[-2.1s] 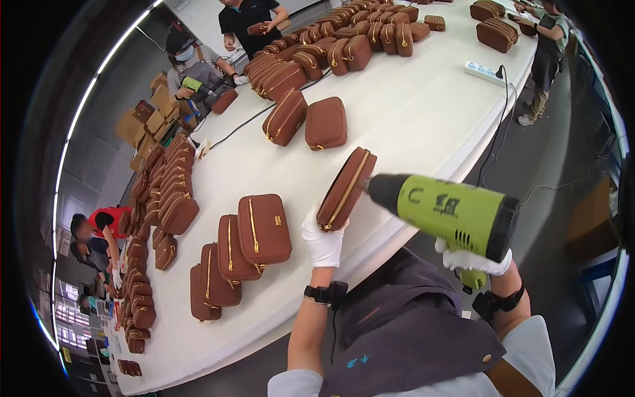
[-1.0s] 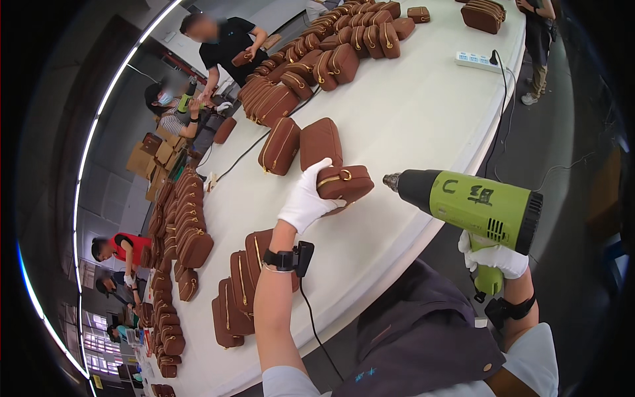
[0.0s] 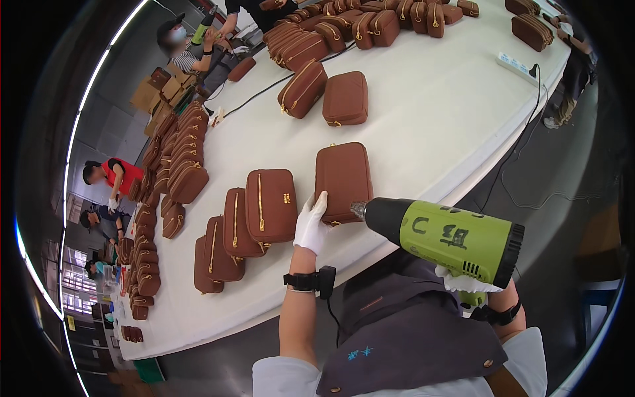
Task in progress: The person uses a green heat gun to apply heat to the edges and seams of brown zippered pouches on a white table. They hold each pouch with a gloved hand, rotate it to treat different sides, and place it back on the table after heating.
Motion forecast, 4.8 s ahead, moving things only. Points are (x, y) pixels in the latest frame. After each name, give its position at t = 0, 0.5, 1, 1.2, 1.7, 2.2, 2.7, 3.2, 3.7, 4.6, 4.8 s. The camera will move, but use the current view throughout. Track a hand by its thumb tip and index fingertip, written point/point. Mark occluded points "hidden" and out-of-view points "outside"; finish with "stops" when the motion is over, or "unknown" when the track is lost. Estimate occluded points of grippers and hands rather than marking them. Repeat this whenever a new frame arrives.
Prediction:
green heat gun: (451, 240) (426, 250) (434, 222) (441, 222) (428, 200) (417, 205) (418, 211) (445, 237) (447, 253) (449, 190) (456, 188)
brown zippered pouch: (343, 182) (345, 187) (343, 190) (342, 188) (336, 189) (330, 189) (329, 190) (318, 191) (321, 186) (305, 180) (266, 188)
left hand: (334, 208)/(319, 188) (306, 191)/(308, 185) (341, 210)/(304, 183) (329, 201)/(317, 187) (307, 197)/(303, 181) (303, 196)/(298, 181) (314, 197)/(295, 182) (290, 199)/(301, 194) (301, 190)/(284, 183) (322, 196)/(312, 182) (360, 181)/(333, 162)
right hand: (455, 276)/(446, 243) (441, 275)/(427, 243) (435, 268)/(429, 237) (444, 271)/(441, 235) (432, 247)/(429, 216) (426, 251)/(420, 235) (428, 255)/(422, 246) (458, 267)/(449, 247) (466, 262)/(453, 235) (447, 242)/(439, 217) (451, 241)/(444, 218)

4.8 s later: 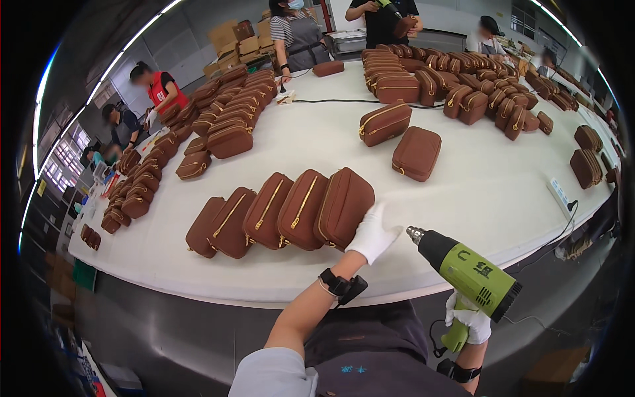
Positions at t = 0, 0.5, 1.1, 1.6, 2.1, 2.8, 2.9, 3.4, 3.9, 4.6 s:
green heat gun: (474, 275) (484, 276) (491, 284) (470, 290) (450, 299) (448, 270) (436, 283) (451, 271) (456, 256) (423, 270)
brown zippered pouch: (417, 153) (417, 153) (419, 162) (393, 239) (399, 238) stops
left hand: (396, 228)/(381, 200) (370, 168)/(343, 161) (414, 161)/(406, 171) (357, 221)/(356, 223) (344, 222)/(349, 218) (346, 226)/(352, 221) (346, 226)/(353, 221) (350, 226)/(356, 221) (350, 226)/(356, 221) (341, 225)/(349, 221)
right hand: (450, 315)/(453, 294) (464, 310)/(465, 288) (469, 316)/(474, 294) (446, 327)/(454, 297) (435, 340)/(446, 303) (433, 315)/(437, 289) (429, 326)/(436, 291) (436, 316)/(439, 289) (439, 304)/(443, 280) (420, 317)/(422, 287)

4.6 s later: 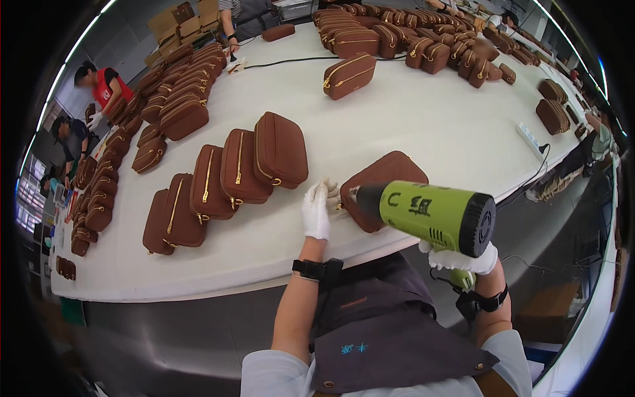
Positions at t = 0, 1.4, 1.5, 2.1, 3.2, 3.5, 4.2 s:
green heat gun: (425, 213) (456, 207) (451, 208) (451, 206) (440, 206) (471, 238) (491, 239)
left hand: (322, 183)/(327, 178) (333, 189)/(324, 173) (348, 185)/(342, 166) (368, 189)/(366, 162) (322, 185)/(324, 183) (341, 180)/(344, 176) (384, 239)/(387, 235)
right hand: (432, 263)/(427, 231) (457, 259)/(452, 224) (451, 255)/(448, 228) (450, 253)/(447, 227) (442, 258)/(439, 234) (467, 284)/(469, 247) (484, 284)/(492, 245)

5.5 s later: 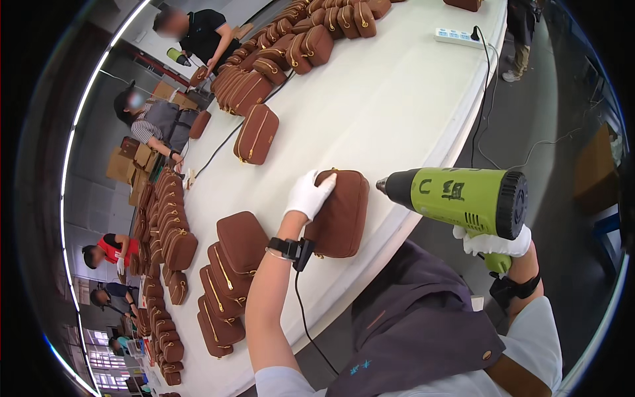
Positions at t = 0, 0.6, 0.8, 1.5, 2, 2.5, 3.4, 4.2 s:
green heat gun: (456, 197) (462, 192) (463, 189) (458, 191) (455, 190) (473, 185) (484, 185) (478, 187)
brown zippered pouch: (337, 212) (338, 211) (344, 209) (333, 190) (332, 195) (346, 183) (361, 184) (367, 180)
left hand: (333, 179)/(323, 175) (334, 161)/(324, 167) (349, 185)/(331, 175) (339, 175)/(301, 143) (324, 155)/(311, 143) (333, 139)/(328, 133) (361, 128)/(355, 142) (372, 157)/(354, 129)
right hand: (469, 244)/(462, 215) (471, 241)/(464, 214) (472, 240)/(464, 212) (460, 246)/(453, 211) (455, 250)/(449, 212) (472, 239)/(464, 204) (480, 235)/(476, 205) (478, 236)/(471, 205)

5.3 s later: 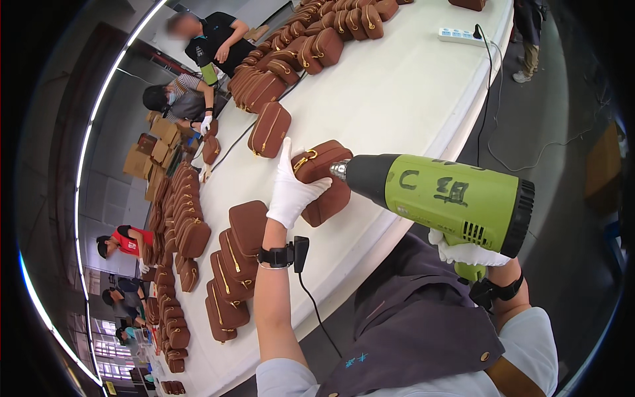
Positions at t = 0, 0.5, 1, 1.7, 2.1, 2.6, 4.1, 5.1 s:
green heat gun: (446, 197) (440, 207) (442, 204) (415, 209) (430, 200) (409, 206) (407, 215) (447, 204)
brown zippered pouch: (322, 180) (319, 187) (301, 200) (298, 228) (300, 233) (298, 246) (299, 249) (316, 220)
left hand: (327, 181)/(290, 139) (326, 205)/(285, 165) (305, 218)/(275, 194) (277, 251)/(264, 220) (292, 266)/(262, 238) (298, 279)/(271, 261) (274, 278)/(270, 258) (328, 188)/(323, 178)
right hand: (449, 253)/(441, 218) (454, 263)/(440, 215) (448, 256)/(435, 215) (431, 266)/(413, 232) (439, 250)/(426, 221) (427, 253)/(413, 224) (422, 261)/(405, 235) (454, 247)/(444, 224)

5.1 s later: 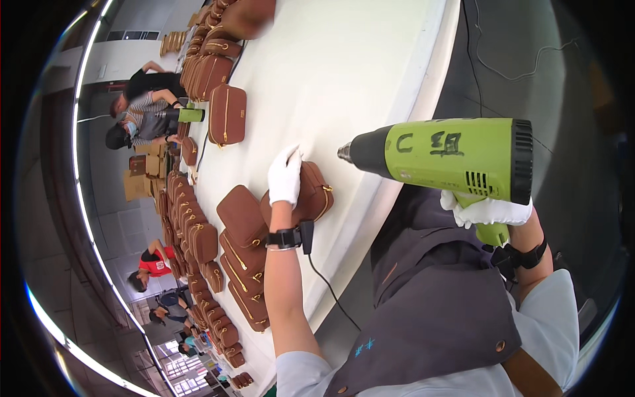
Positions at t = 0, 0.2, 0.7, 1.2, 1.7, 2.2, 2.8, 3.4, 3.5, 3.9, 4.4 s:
green heat gun: (444, 156) (438, 160) (428, 155) (413, 137) (378, 156) (372, 175) (355, 181) (343, 185) (345, 190) (346, 196) (355, 172)
brown zippered pouch: (304, 194) (306, 195) (300, 188) (293, 169) (274, 172) (279, 174) (279, 172) (281, 169) stops
left hand: (304, 155)/(297, 145) (310, 160)/(299, 148) (303, 216)/(276, 178) (319, 201)/(278, 170) (288, 199)/(260, 180) (282, 207)/(264, 185) (279, 205)/(262, 183) (286, 201)/(273, 191) (287, 201)/(273, 194) (289, 201)/(274, 197) (288, 203)/(276, 183)
right hand: (463, 213)/(446, 183) (460, 217)/(442, 191) (451, 215)/(433, 192) (436, 202)/(422, 181) (407, 216)/(392, 196) (413, 216)/(391, 205) (401, 234)/(376, 223) (392, 239)/(365, 224) (391, 242)/(364, 228) (394, 238)/(365, 224) (395, 227)/(369, 203)

